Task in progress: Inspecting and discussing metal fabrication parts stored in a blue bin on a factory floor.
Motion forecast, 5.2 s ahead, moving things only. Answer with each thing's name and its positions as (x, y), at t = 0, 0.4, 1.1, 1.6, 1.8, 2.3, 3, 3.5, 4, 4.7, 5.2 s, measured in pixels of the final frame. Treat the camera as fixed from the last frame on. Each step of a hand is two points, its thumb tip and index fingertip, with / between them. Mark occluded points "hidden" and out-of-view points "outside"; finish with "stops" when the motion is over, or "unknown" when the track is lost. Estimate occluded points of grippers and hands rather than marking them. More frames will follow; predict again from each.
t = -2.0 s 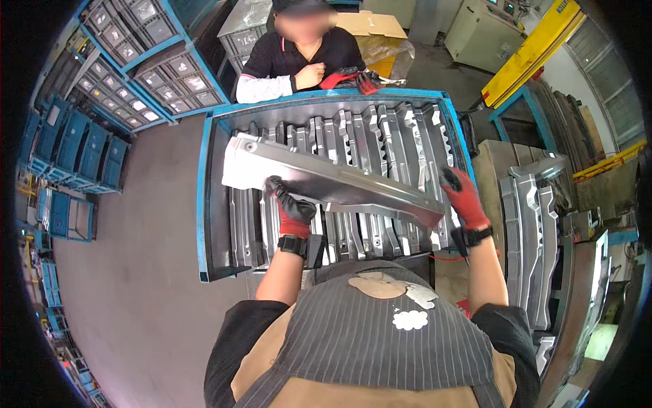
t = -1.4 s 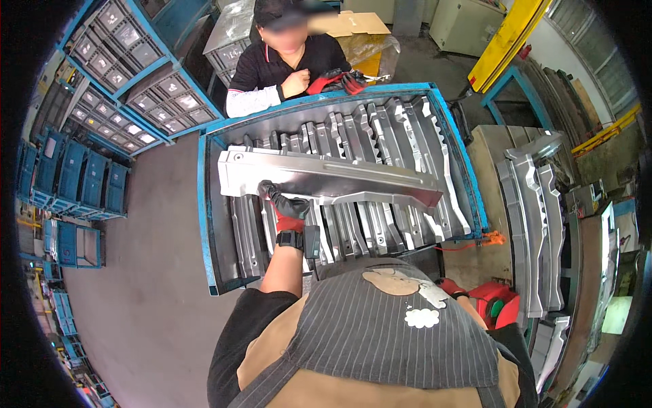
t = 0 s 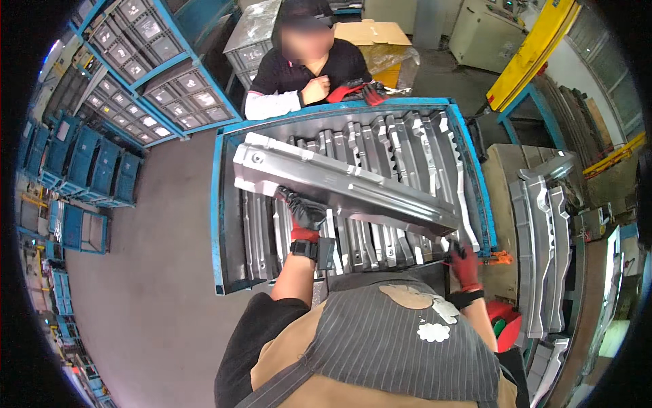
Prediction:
long stamped silver metal panel: (344, 190) (336, 190) (338, 199) (352, 182) (359, 196) (328, 209) (342, 203) (406, 211) (455, 210) (558, 245) (565, 243)
left hand: (281, 189)/(302, 175) (285, 196)/(305, 178) (290, 201)/(314, 185) (338, 207)/(346, 190) (384, 233)/(388, 221) (367, 257)/(367, 226) (349, 226)/(362, 215) (378, 234)/(390, 223) (366, 231)/(373, 227) (344, 258)/(345, 253) (352, 252)/(350, 249)
right hand: (452, 251)/(458, 243) (403, 201)/(405, 175) (405, 224)/(398, 219) (419, 237)/(420, 219) (419, 248)/(418, 223) (423, 269)/(414, 244) (427, 234)/(432, 193) (434, 244)/(438, 233) (484, 256)/(496, 247) (565, 279)/(578, 271) (569, 273)/(578, 270)

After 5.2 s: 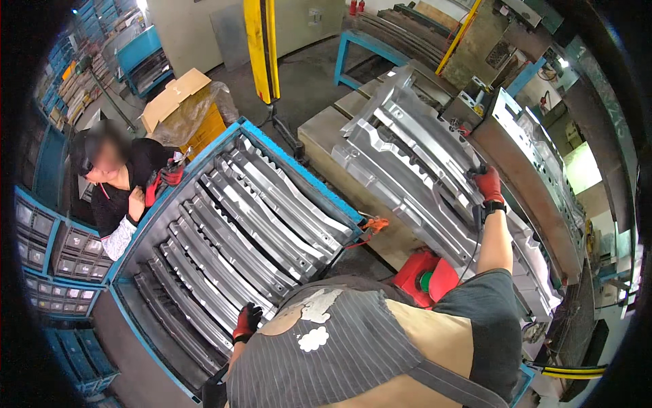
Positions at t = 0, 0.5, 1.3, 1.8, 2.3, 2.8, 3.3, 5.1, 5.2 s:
long stamped silver metal panel: (440, 151) (426, 157) (438, 168) stops
left hand: (253, 308)/(252, 304) (266, 303)/(268, 302) (263, 309)/(265, 308) (225, 359)/(229, 362) (178, 373)/(169, 381) (181, 374)/(173, 378) (175, 373)/(164, 375) (158, 357)/(148, 359) (157, 354)/(149, 356)
right hand: (468, 173)/(477, 162) (464, 178)/(469, 163) (313, 243)/(306, 234) (318, 266)/(323, 258) (284, 277)/(303, 274) (269, 313)/(282, 303) (248, 286)/(248, 268) (229, 279)/(231, 256) (226, 272)/(229, 249)

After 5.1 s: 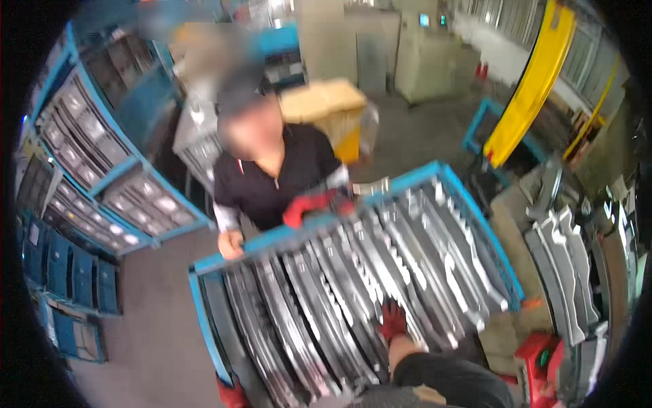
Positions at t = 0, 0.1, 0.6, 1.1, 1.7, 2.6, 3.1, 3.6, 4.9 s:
right hand: (375, 324)/(388, 302) (379, 316)/(395, 296) (392, 157)/(400, 137) (401, 314)/(408, 298) (410, 298)/(420, 293) (419, 293)/(428, 289) (415, 298)/(423, 293) stops

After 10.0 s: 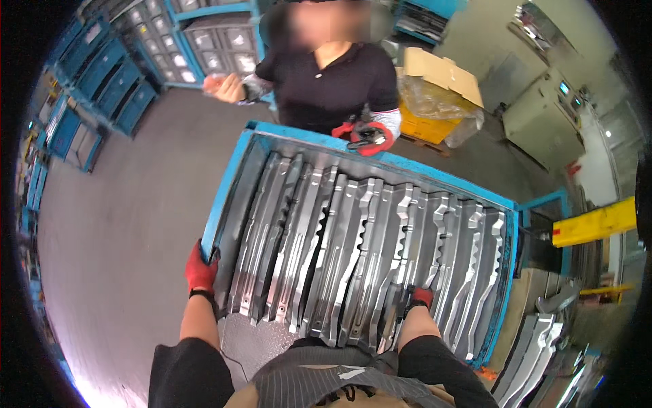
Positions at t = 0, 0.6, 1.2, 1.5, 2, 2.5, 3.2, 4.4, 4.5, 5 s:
left hand: (216, 254)/(199, 239) (214, 255)/(199, 241) (275, 240)/(269, 222) (245, 235)/(237, 221) (211, 255)/(195, 241) (222, 253)/(205, 239) (217, 257)/(198, 242) (226, 252)/(208, 238) (214, 256)/(196, 243) (223, 253)/(206, 239)
right hand: (413, 288)/(421, 289) (425, 293)/(439, 286) unknown

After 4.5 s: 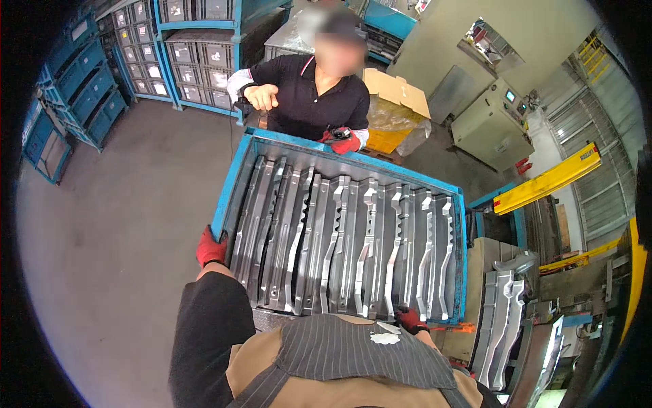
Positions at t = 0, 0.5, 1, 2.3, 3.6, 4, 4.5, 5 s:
right hand: (396, 312)/(395, 309) (401, 305)/(401, 305) (397, 300)/(397, 301) stops

